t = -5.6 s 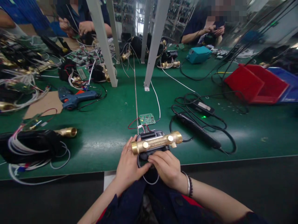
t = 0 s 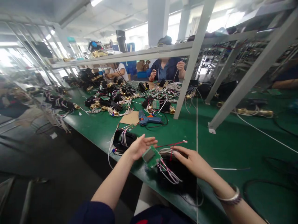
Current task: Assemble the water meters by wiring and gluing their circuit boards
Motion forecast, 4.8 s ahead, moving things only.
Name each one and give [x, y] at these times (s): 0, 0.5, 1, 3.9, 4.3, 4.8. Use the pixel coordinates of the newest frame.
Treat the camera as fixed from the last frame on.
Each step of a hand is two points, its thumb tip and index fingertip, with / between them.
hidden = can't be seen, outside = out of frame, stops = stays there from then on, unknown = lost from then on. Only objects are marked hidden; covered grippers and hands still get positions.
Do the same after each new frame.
black water meter with brass pipe and circuit board: [176, 174] [169, 169] [156, 160] [187, 143] stops
black water meter with brass pipe and circuit board: [254, 108] [254, 108] [254, 108] [293, 184] [288, 194] [261, 191]
left hand: [149, 136]/[158, 141] [176, 145]/[175, 124] [148, 134]/[145, 127] [198, 175]/[203, 173] [264, 220]/[293, 215] [231, 192]/[235, 193]
right hand: [173, 152]/[169, 149] [173, 146]/[168, 146] [162, 154]/[164, 145] [247, 223]/[242, 220] outside outside

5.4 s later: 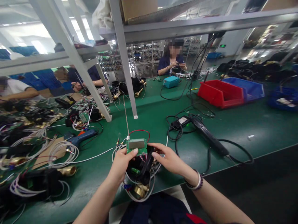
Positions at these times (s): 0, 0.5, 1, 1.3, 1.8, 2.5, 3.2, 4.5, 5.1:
black water meter with brass pipe and circuit board: [141, 168] [138, 165] [139, 165] [143, 161] [119, 145] [125, 148] [130, 149] [135, 155] [130, 152]
left hand: [139, 150]/[138, 150] [127, 153]/[128, 147] [116, 165]/[115, 167] [147, 170]/[144, 164] [107, 141]/[104, 140] [119, 150]/[119, 150] [125, 150]/[125, 149] [126, 154]/[120, 143] [123, 142]/[121, 141]
right hand: [154, 153]/[148, 146] [143, 154]/[147, 160] [145, 156]/[147, 161] [154, 145]/[149, 149] [155, 159]/[147, 159] [184, 164]/[179, 164] [144, 164]/[142, 165] [146, 162]/[144, 166] [140, 165]/[138, 163]

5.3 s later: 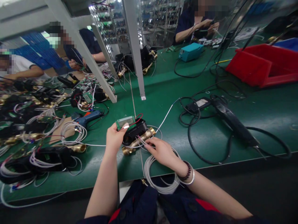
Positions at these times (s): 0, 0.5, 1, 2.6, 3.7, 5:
black water meter with brass pipe and circuit board: [136, 134] [136, 134] [135, 135] [146, 144] [142, 146] [150, 153]
left hand: [129, 125]/[126, 124] [128, 122]/[125, 121] [126, 123]/[124, 122] [112, 138]/[125, 131] [107, 154]/[115, 145] [141, 123]/[148, 122]
right hand: [146, 145]/[145, 145] [148, 141]/[147, 143] [143, 138]/[145, 144] [163, 133]/[160, 131] [149, 140]/[150, 137] [148, 161]/[144, 163]

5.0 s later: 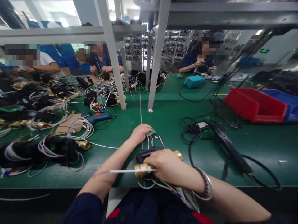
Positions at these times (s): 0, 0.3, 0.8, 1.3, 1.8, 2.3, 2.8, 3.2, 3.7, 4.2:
left hand: [146, 132]/[153, 132] [133, 145]/[144, 137] [153, 177]/[145, 151] [151, 174]/[145, 154] [153, 176]/[146, 154] [153, 176]/[146, 155] [152, 176]/[146, 156] [151, 176]/[146, 155] [151, 177]/[146, 154] [150, 175]/[145, 152]
right hand: [153, 167]/[148, 169] [163, 157]/[157, 160] [161, 185]/[156, 182] [152, 171]/[157, 186] [154, 173]/[155, 178] [158, 178]/[153, 177] [158, 179]/[150, 177] [160, 181]/[151, 178] [161, 185]/[153, 183] [156, 175]/[152, 178]

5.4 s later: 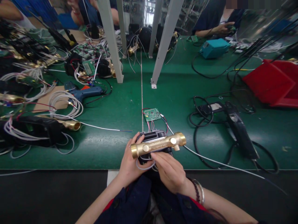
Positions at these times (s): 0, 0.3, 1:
right hand: [160, 162]/[151, 155] [158, 163]/[152, 157] [160, 166]/[155, 166]

